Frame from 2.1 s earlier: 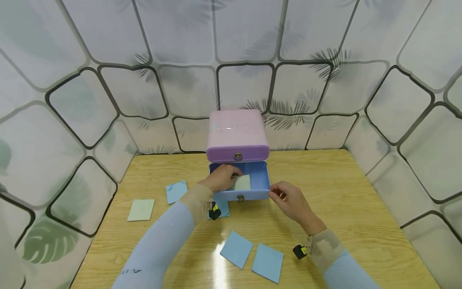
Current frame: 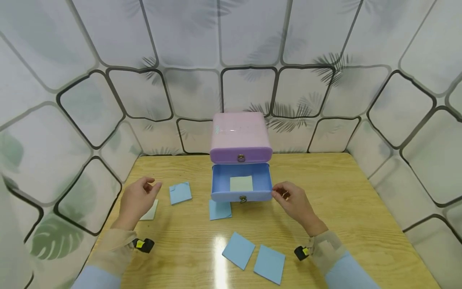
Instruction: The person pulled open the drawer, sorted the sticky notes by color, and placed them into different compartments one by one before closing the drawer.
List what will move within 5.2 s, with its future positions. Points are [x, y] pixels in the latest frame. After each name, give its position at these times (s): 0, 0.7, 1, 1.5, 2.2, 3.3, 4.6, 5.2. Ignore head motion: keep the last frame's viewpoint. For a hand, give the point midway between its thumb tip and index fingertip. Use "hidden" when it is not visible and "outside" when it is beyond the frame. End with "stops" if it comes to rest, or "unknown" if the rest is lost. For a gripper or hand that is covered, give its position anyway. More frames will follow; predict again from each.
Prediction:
pale green sticky note pad: [150, 211] [148, 209] [147, 208] [147, 207] [147, 208] [147, 210] [156, 194] [168, 186]
left hand: [159, 182] [147, 211] [147, 213] [147, 213] [146, 214] [141, 212] [143, 191] [156, 182]

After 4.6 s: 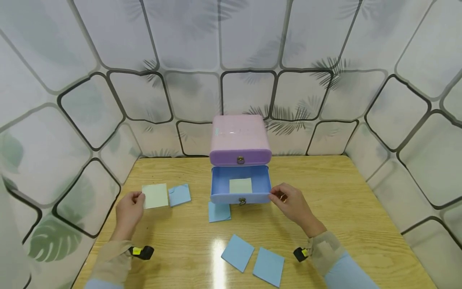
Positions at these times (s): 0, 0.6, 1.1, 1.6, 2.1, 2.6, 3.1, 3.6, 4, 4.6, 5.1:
pale green sticky note pad: [155, 196] [168, 188] [182, 182] [198, 179] [212, 175] [225, 178] [232, 180] [236, 184] [239, 185] stops
left hand: [142, 193] [156, 184] [171, 180] [188, 175] [203, 172] [217, 174] [224, 175] [227, 180] [230, 182] [227, 182] [231, 180]

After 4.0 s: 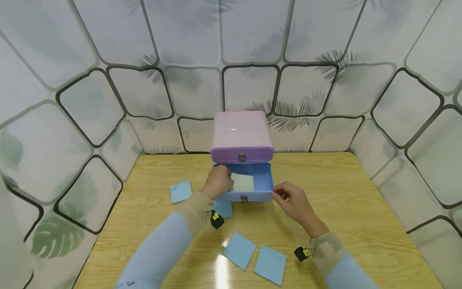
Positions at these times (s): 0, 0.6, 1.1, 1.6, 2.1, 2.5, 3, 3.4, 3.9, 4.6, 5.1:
left hand: [231, 180] [229, 180] [233, 178] [233, 176] [219, 187] [213, 196] stops
right hand: [272, 194] [272, 193] [272, 193] [272, 193] [275, 193] [277, 191] [278, 156] [270, 132] [265, 129] [262, 128] [259, 126]

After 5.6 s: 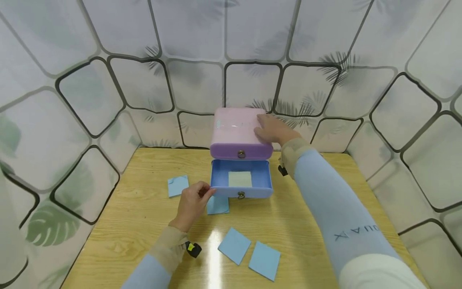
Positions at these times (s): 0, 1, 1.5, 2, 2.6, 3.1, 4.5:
light blue drawer: [241, 185] [241, 178] [241, 173] [241, 169] stops
left hand: [213, 190] [214, 180] [215, 173] [215, 168] [215, 165] [215, 163] [238, 181]

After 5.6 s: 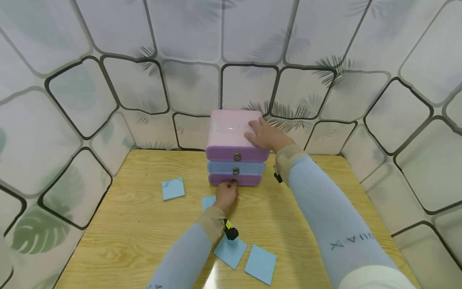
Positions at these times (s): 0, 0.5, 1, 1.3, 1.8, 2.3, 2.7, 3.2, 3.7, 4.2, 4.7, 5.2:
purple drawer: [235, 180] [235, 180] [235, 180] [235, 181] [235, 183] [235, 184] [236, 187] [235, 190] [236, 193] [237, 195] stops
left hand: [237, 185] [236, 185] [235, 186] [235, 186] [236, 188] [236, 192] [236, 196] [236, 201] [236, 207] [237, 212] [238, 216] [232, 217]
right hand: [247, 127] [239, 133] [237, 145] stops

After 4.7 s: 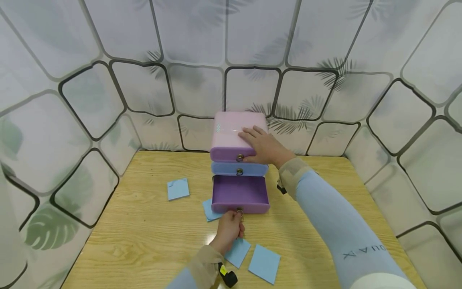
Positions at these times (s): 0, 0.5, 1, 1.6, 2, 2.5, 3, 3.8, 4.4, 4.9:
left hand: [241, 216] [236, 217] [216, 212] [207, 207] [211, 209] [213, 208] [216, 209] [208, 212] [200, 215] [200, 214]

